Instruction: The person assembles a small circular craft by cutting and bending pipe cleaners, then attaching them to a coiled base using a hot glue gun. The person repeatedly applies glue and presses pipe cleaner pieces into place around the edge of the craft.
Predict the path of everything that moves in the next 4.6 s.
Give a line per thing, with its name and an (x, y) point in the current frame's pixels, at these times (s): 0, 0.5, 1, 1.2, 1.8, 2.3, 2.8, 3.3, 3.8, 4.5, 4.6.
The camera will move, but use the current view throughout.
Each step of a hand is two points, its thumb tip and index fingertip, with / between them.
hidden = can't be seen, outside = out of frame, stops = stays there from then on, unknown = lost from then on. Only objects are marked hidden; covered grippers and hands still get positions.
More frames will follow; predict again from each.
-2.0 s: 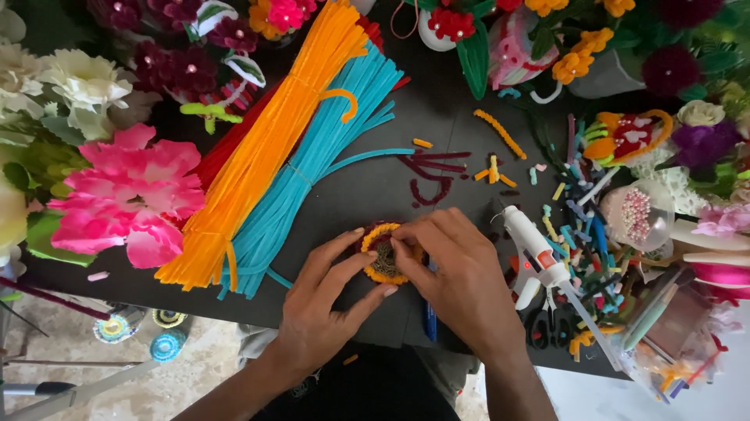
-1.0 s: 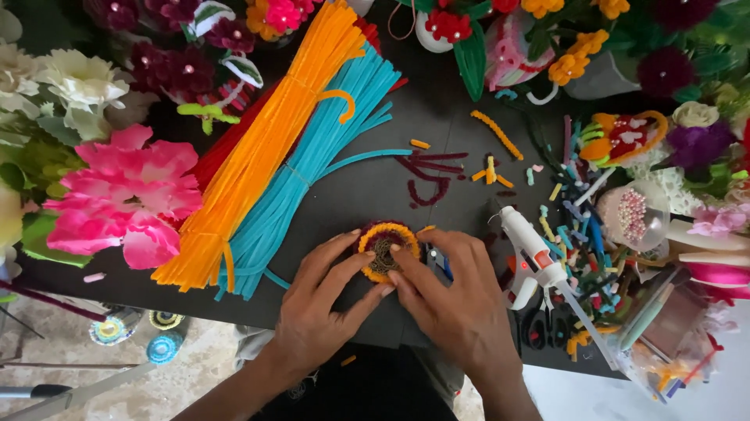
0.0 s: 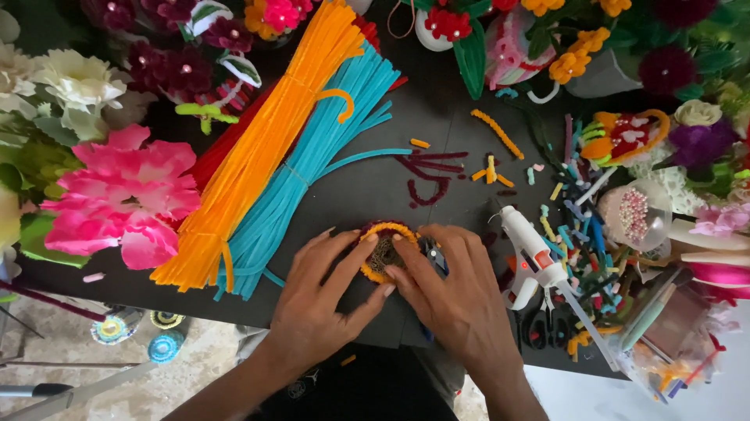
left hand: (386, 286)/(375, 244) (386, 285)/(376, 241) (364, 276)/(348, 226) (363, 256)/(360, 221) (366, 251)/(370, 221) (364, 254)/(368, 232) (370, 275)/(372, 243) (371, 294)/(368, 268) (383, 298)/(370, 263) (289, 279)/(286, 270) (337, 286)/(314, 259)
right hand: (392, 269)/(400, 238) (390, 265)/(394, 234) (411, 243)/(406, 215) (402, 240)/(396, 215) (399, 240)/(389, 219) (394, 257)/(382, 235) (399, 259)/(384, 237) (413, 265)/(399, 237) (410, 260)/(399, 236) (437, 215)/(436, 194) (430, 208)/(430, 192)

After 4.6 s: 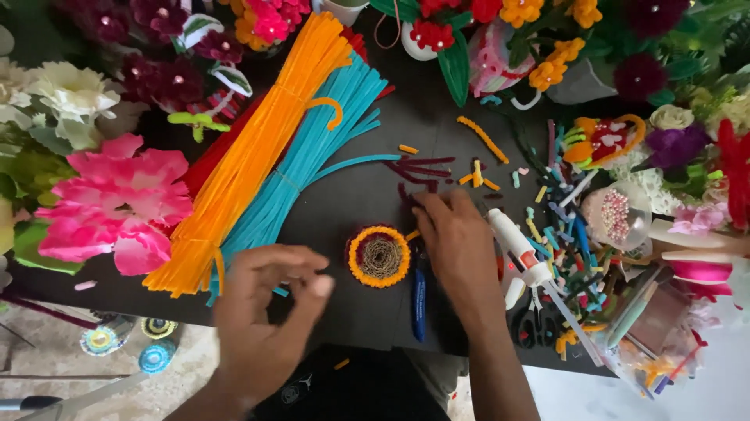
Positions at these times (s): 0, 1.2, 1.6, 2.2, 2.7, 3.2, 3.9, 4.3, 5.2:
round coiled craft with orange rim: (379, 256) (381, 243) (382, 243) (383, 241) (382, 241) (385, 242) stops
left hand: (327, 286)/(305, 260) (376, 281)/(365, 256) (374, 278)/(370, 258) (375, 278)/(372, 259) (374, 278)/(372, 262) (375, 278)/(373, 260) (376, 277)/(372, 260) (376, 276)/(373, 260) (392, 284)/(392, 268)
right hand: (419, 210)/(418, 195) (400, 274)/(394, 258) (400, 272)/(396, 260) (393, 275)/(391, 258) (399, 277)/(400, 258) (408, 251)/(407, 228) (398, 276)/(409, 235) (399, 272)/(408, 236) (412, 271)/(408, 243)

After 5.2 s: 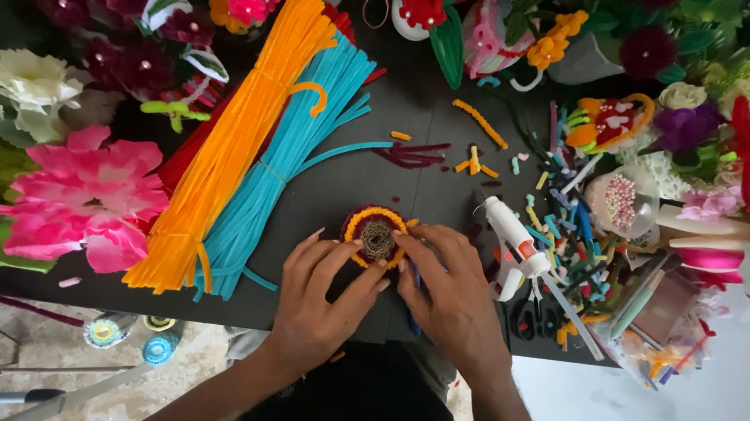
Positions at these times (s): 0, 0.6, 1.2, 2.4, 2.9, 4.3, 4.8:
left hand: (382, 279)/(380, 264) (358, 265)/(348, 235) (358, 268)/(354, 249) (366, 258)/(367, 223) (365, 258)/(369, 223) (371, 284)/(370, 264) (370, 281)/(362, 257)
right hand: (403, 266)/(398, 236) (404, 261)/(404, 231) (390, 267)/(405, 229) (380, 259)/(396, 231) (380, 260)/(395, 234) (384, 292)/(394, 260) (390, 288)/(401, 247)

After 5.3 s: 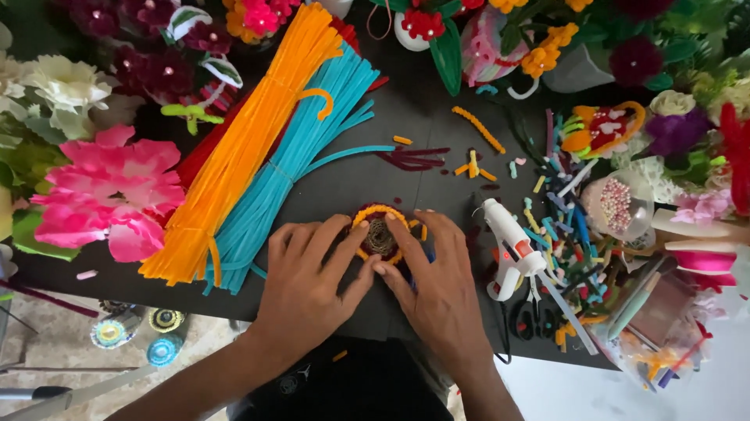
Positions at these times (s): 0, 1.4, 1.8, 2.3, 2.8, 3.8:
left hand: (370, 255)/(366, 231) (372, 260)/(367, 231) (365, 267)/(362, 252) (370, 261)/(364, 241) (365, 254)/(364, 236) (361, 246)/(371, 218)
right hand: (380, 263)/(391, 220) (390, 257)/(399, 238) (394, 268)/(402, 248) (391, 266)/(399, 240) (391, 259)/(398, 231) (391, 256)/(391, 220)

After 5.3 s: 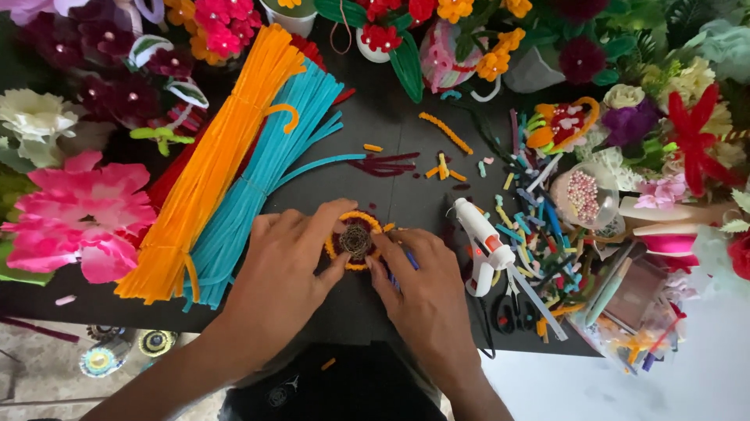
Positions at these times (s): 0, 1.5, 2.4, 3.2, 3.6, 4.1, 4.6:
long orange pipe cleaner: (550, 318) (550, 318) (550, 318) (569, 318) (582, 398) (429, 327) (362, 363)
left hand: (343, 263)/(352, 210) (376, 389)/(375, 385) (378, 399)/(361, 392) (468, 412)/(469, 409) (552, 418)/(553, 367) (414, 291)/(427, 300) (344, 281)/(377, 283)
right hand: (372, 264)/(376, 236) (603, 329)/(610, 332) (489, 160)/(497, 146) (589, 316)/(584, 313) (597, 417)/(586, 392) (444, 379)/(439, 369) (366, 380)/(372, 392)

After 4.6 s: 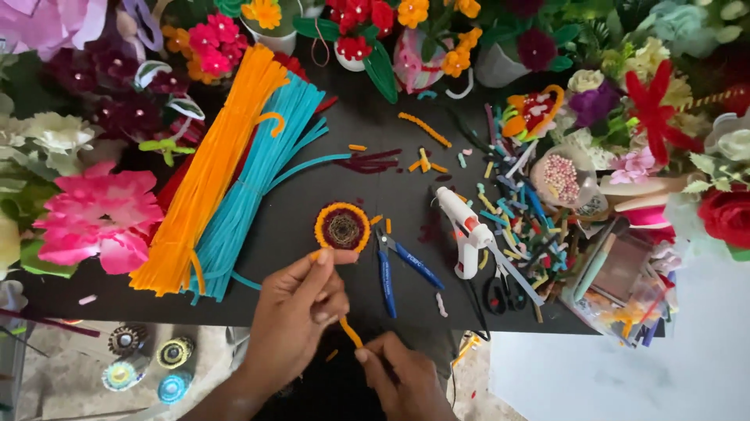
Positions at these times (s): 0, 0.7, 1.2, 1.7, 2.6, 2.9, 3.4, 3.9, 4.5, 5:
long orange pipe cleaner: (347, 327) (362, 371) (371, 385) (379, 378) (487, 160) (467, 166) stops
short orange pipe cleaner piece: (425, 129) (425, 129) (425, 129) (425, 129) (425, 129) (415, 120) (430, 223) (323, 282) (304, 248) hidden
white hot glue gun: (465, 223) (465, 223) (465, 223) (465, 223) (465, 223) (465, 223) (465, 223) (465, 223) (467, 222) (476, 245)
left hand: (327, 257)/(360, 259) (319, 334)/(326, 369) (325, 350)/(321, 389) (332, 347)/(325, 386) (348, 280)/(302, 222) (347, 267)/(300, 204) (344, 286)/(351, 261) (322, 283)/(332, 284) (307, 258)/(293, 225) (352, 259)/(323, 210)
right hand: (360, 356)/(367, 368) (405, 397)/(420, 408) outside (529, 388)/(514, 377) (494, 167)/(513, 169) (437, 130)/(448, 139) (473, 282)/(473, 286) (380, 320)/(395, 302) (447, 237)/(460, 230) (456, 263)/(482, 241)

